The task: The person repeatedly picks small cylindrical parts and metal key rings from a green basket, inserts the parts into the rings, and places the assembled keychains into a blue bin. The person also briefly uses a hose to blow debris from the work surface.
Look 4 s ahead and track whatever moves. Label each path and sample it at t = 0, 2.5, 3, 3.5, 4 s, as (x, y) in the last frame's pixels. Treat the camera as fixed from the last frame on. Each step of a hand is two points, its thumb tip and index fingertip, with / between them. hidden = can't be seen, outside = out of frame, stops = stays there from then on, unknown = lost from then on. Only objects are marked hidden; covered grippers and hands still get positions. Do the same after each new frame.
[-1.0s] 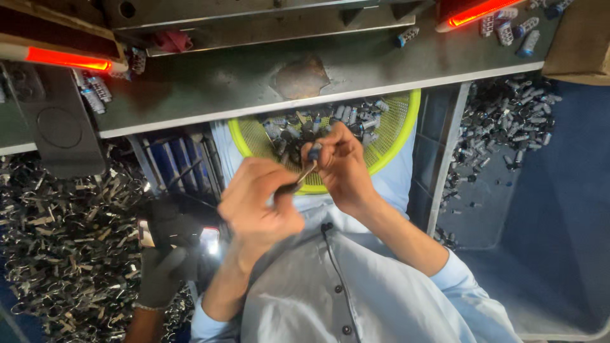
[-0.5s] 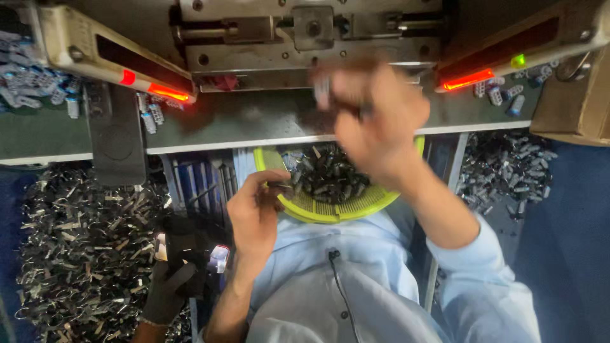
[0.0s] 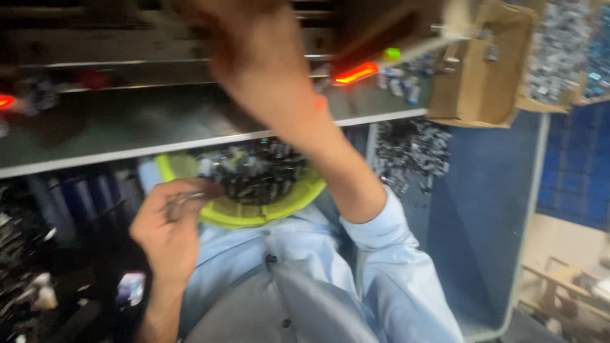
small grey and blue cylindrical part: hidden hidden hidden (236, 186) (249, 161)
left hand: (192, 201)/(197, 192) (224, 182)/(222, 170) (231, 166)/(226, 148) (228, 181)/(224, 176) (232, 177)/(225, 171)

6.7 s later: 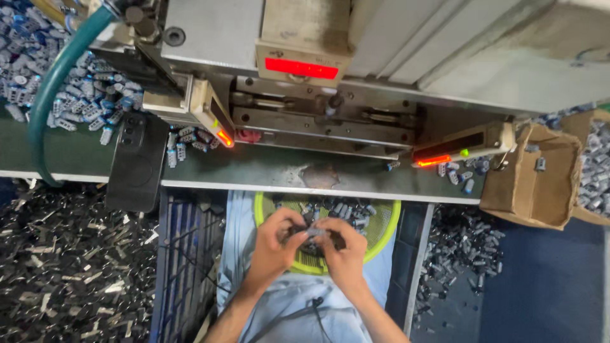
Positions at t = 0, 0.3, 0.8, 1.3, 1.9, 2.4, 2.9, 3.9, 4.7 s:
small grey and blue cylindrical part: (315, 232) (318, 226) (317, 225) (366, 138) hidden hidden hidden hidden hidden
black metal clip: hidden hidden hidden hidden hidden hidden (315, 239) (299, 255) (284, 243)
left hand: (308, 233)/(304, 223) (311, 232)/(310, 226) (302, 244)/(297, 235) (173, 235)/(222, 250) (258, 268)/(273, 259) (285, 219)/(288, 215) (311, 247)/(312, 237) (302, 249)/(305, 242) (302, 239)/(297, 250)
right hand: (320, 238)/(320, 226) (322, 228)/(327, 221) (325, 223)/(333, 216) (365, 137)/(382, 134) (358, 104)/(351, 100) (331, 235)/(316, 229) (326, 255)/(335, 230) (334, 231)/(344, 221) (353, 150)/(347, 143)

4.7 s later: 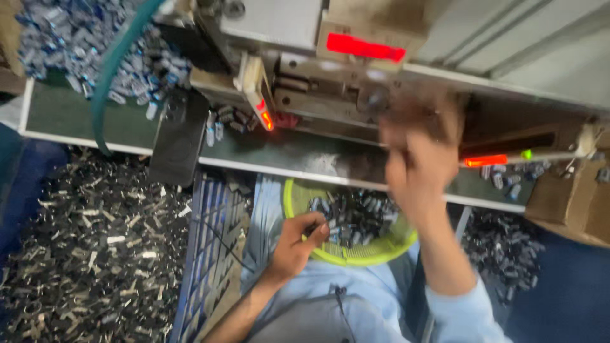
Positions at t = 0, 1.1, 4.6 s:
left hand: (329, 228)/(323, 238) (106, 247)/(171, 226) (323, 256)/(323, 241)
right hand: (395, 142)/(389, 135) (356, 191)/(377, 181) (340, 198)/(340, 171)

